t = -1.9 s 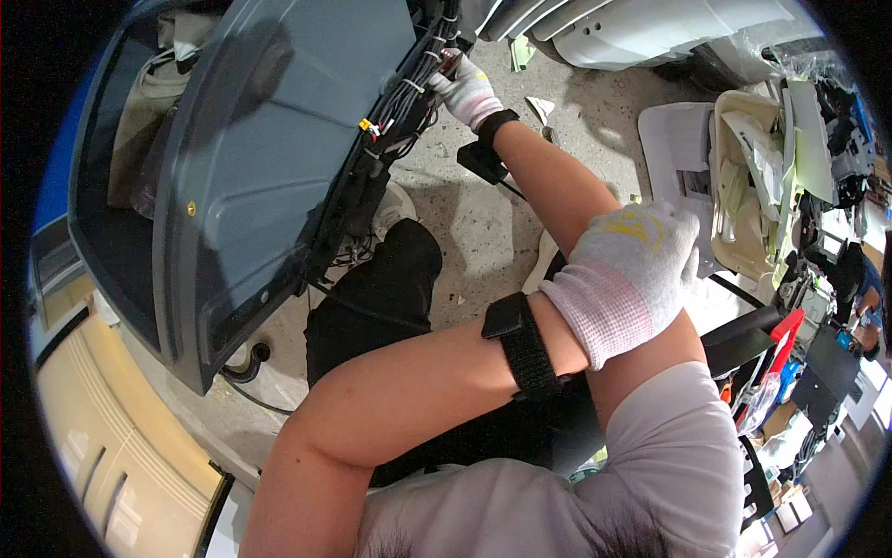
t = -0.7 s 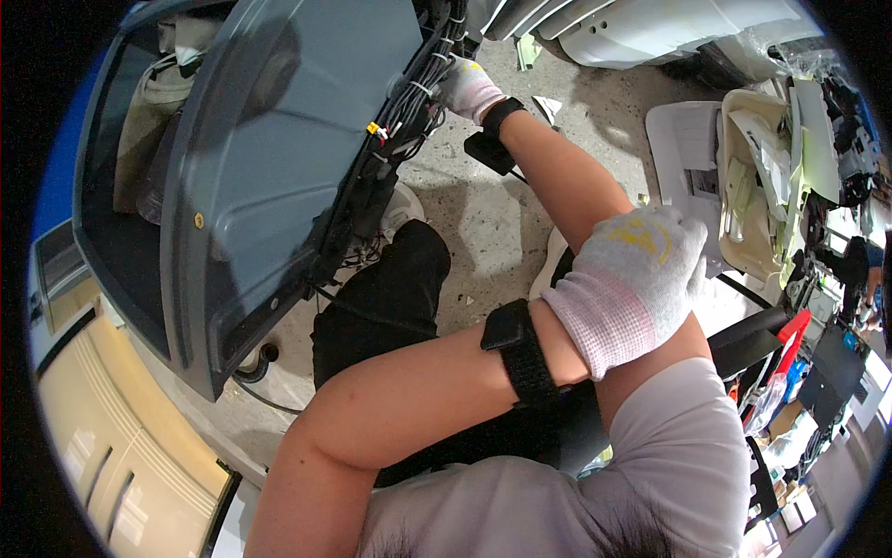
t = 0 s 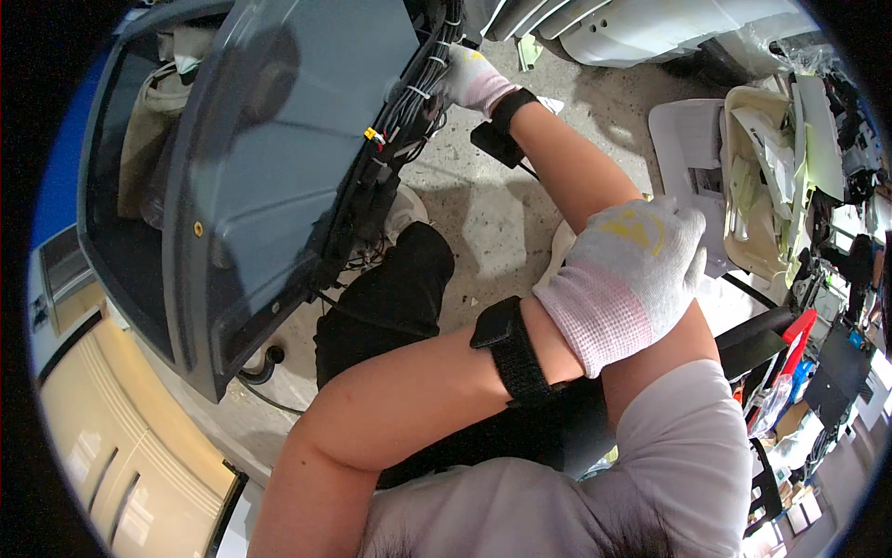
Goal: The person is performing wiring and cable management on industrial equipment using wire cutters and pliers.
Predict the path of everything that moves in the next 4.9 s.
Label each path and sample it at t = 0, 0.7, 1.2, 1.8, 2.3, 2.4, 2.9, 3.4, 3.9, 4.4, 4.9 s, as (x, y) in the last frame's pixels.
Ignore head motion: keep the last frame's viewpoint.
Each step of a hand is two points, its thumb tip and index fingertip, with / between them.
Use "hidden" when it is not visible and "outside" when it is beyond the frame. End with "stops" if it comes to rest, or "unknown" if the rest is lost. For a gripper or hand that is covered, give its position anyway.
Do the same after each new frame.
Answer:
red and black folding hex key set: hidden hidden hidden hidden hidden hidden (475, 69) (454, 71) hidden hidden hidden
left hand: (697, 253)/(692, 229) (701, 262)/(691, 247) (700, 267)/(690, 247) (690, 267)/(682, 244) (693, 265)/(683, 242) (701, 266)/(692, 242) (700, 276)/(693, 249) (699, 273)/(690, 250) (700, 275)/(690, 249) (697, 274)/(685, 245) (698, 272)/(684, 242)
right hand: (424, 86)/(422, 67) (437, 79)/(436, 60) (437, 81)/(436, 60) (415, 102)/(414, 92) (419, 97)/(421, 78) (429, 77)/(439, 61) (451, 67)/(462, 70) (427, 88)/(447, 63) (431, 87)/(451, 58) (428, 83)/(444, 60) (420, 87)/(433, 57)

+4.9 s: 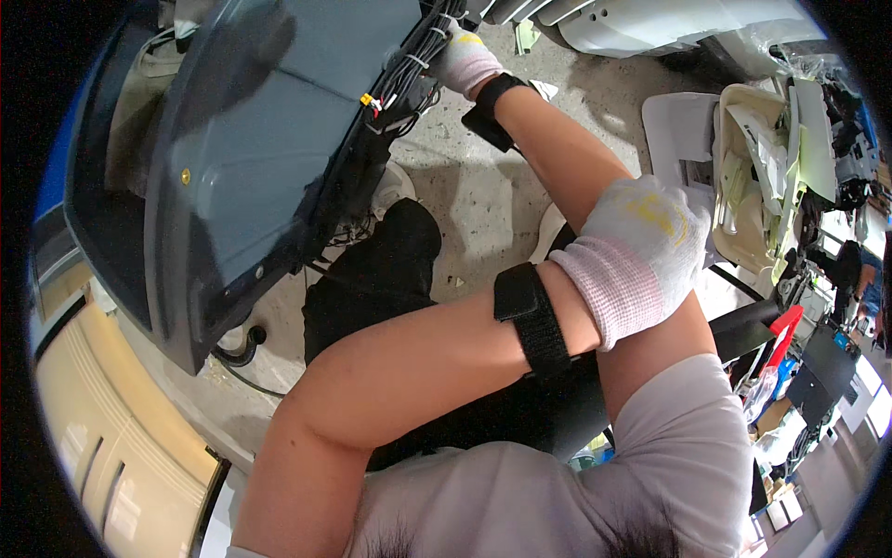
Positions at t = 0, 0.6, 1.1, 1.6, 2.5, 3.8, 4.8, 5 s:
red and black folding hex key set: hidden hidden (440, 60) (448, 77) (438, 73) hidden hidden hidden
left hand: (694, 251)/(680, 222) (696, 251)/(677, 224) (690, 263)/(676, 235) (698, 263)/(684, 234) (689, 260)/(678, 240) (683, 254)/(674, 236) (679, 254)/(670, 234) (672, 262)/(673, 243)
right hand: (418, 63)/(433, 34) (423, 67)/(426, 48) (434, 65)/(437, 57) (447, 78)/(427, 67) (410, 83)/(412, 76) (431, 55)/(433, 50) (412, 54)/(425, 48) (417, 56)/(423, 49)

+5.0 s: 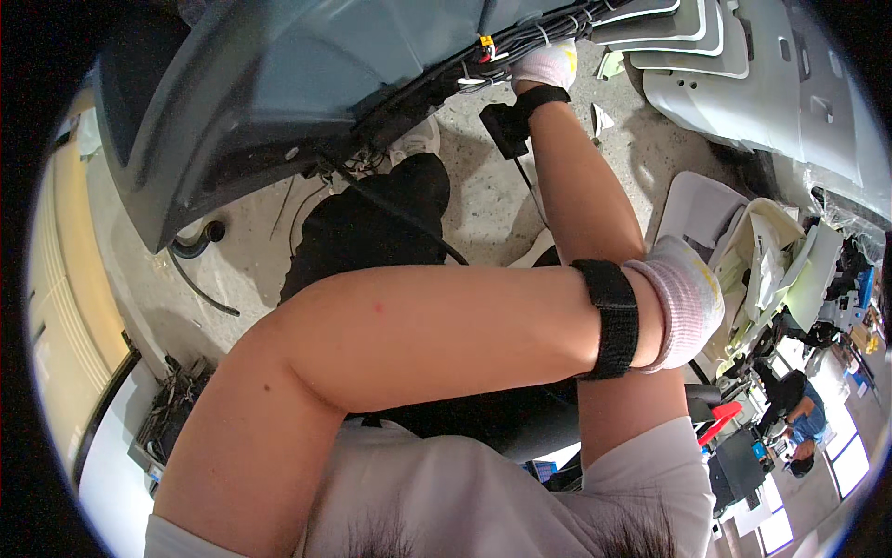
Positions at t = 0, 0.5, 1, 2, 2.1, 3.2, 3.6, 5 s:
red and black folding hex key set: hidden hidden hidden hidden hidden (572, 44) (554, 54) (536, 72)
left hand: (678, 321)/(681, 304) (677, 322)/(678, 308) (663, 326)/(664, 310) (663, 315)/(656, 302) (664, 314)/(656, 301) (683, 333)/(681, 314) (671, 185)/(650, 181) (512, 42)/(525, 54)
right hand: (517, 30)/(523, 27) (566, 22)/(546, 21) (536, 26)/(556, 37) (555, 25)/(559, 20) (550, 25)/(556, 19) (540, 45)/(555, 35) (529, 48)/(546, 44) (558, 86)/(551, 69)

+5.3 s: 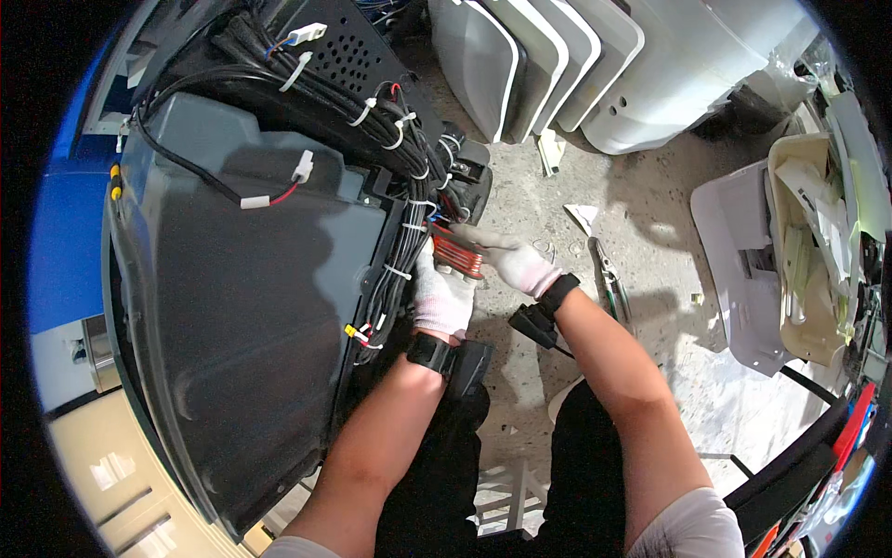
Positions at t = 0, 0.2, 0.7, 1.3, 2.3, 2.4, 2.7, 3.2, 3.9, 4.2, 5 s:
red and black folding hex key set: (457, 252) (452, 247) (452, 246) (447, 223) (439, 238) (440, 238) (439, 242) (449, 234) (448, 228) (445, 231) (439, 232)
left hand: (419, 238)/(442, 233) (418, 234)/(442, 229) (418, 238)/(442, 230) (397, 249)/(427, 248) (403, 242)/(428, 232) (404, 242)/(428, 233) (405, 241)/(424, 233) (408, 235)/(427, 231) (411, 237)/(424, 233) (408, 239)/(424, 235) (446, 257)/(452, 245)
right hand: (480, 251)/(458, 231) (461, 249)/(449, 226) (436, 265)/(454, 236) (440, 242)/(450, 223) (444, 258)/(449, 230) (446, 257)/(451, 229) (446, 262)/(447, 232) (456, 244)/(468, 227) (462, 235)/(462, 222) (460, 239)/(459, 225) (454, 233)/(462, 225)

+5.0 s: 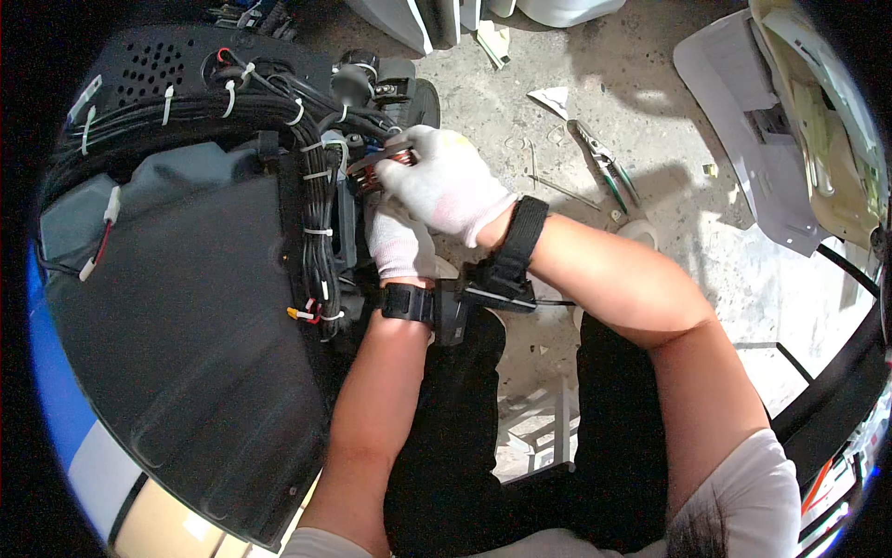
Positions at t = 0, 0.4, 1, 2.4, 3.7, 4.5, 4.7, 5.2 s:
red and black folding hex key set: (382, 167) (439, 150) (458, 185) (453, 209) (432, 179) (428, 192) (428, 186) (428, 182)
left hand: (406, 189)/(409, 175) (402, 195)/(419, 192) (397, 183)/(420, 175) (396, 187)/(417, 177) (400, 198)/(419, 209) (404, 199)/(423, 210) (409, 197)/(423, 203) (414, 206)/(428, 202)
right hand: (383, 164)/(398, 151) (469, 132)/(453, 142) (485, 175)/(464, 175) (442, 213)/(453, 221) (418, 167)/(409, 193) (413, 179)/(406, 213) (409, 180)/(403, 214) (410, 185)/(414, 198)

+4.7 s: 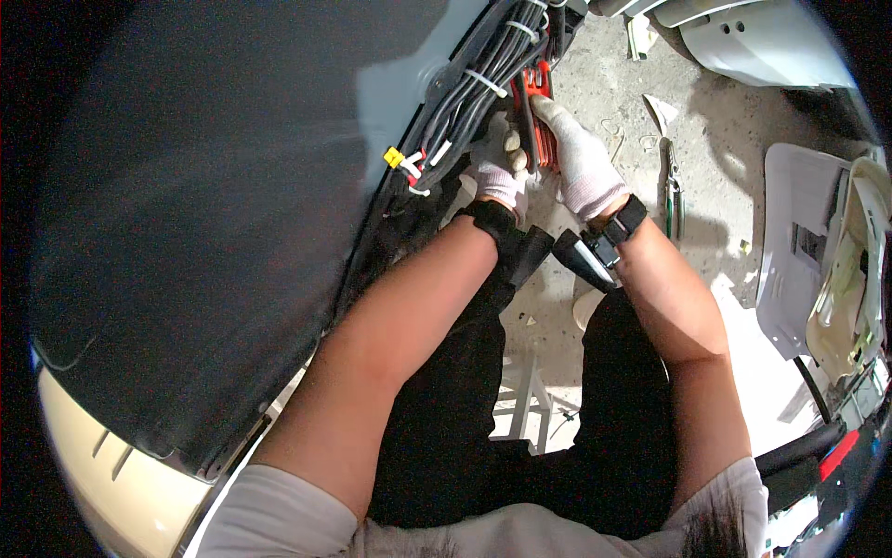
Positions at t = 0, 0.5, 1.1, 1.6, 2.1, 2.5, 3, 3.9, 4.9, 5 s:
red and black folding hex key set: (537, 119) (535, 115) (495, 106) (474, 92) (478, 88) (476, 86) (488, 91) (507, 66) (534, 79) (556, 94)
left hand: (497, 118)/(509, 131) (500, 129)/(513, 133) (494, 142)/(522, 142) (511, 143)/(522, 154) (511, 138)/(516, 155) (514, 132)/(515, 143) (493, 167)/(490, 159) (525, 147)/(532, 159) (529, 153)/(537, 162) (540, 153)/(544, 159)
right hand: (543, 103)/(512, 129) (533, 108)/(520, 121) (489, 106)/(485, 124) (460, 126)/(463, 95) (469, 98)/(467, 116) (473, 102)/(478, 117) (479, 104)/(487, 121) (514, 77)/(545, 72) (527, 73)/(557, 111) (565, 90)/(564, 132)

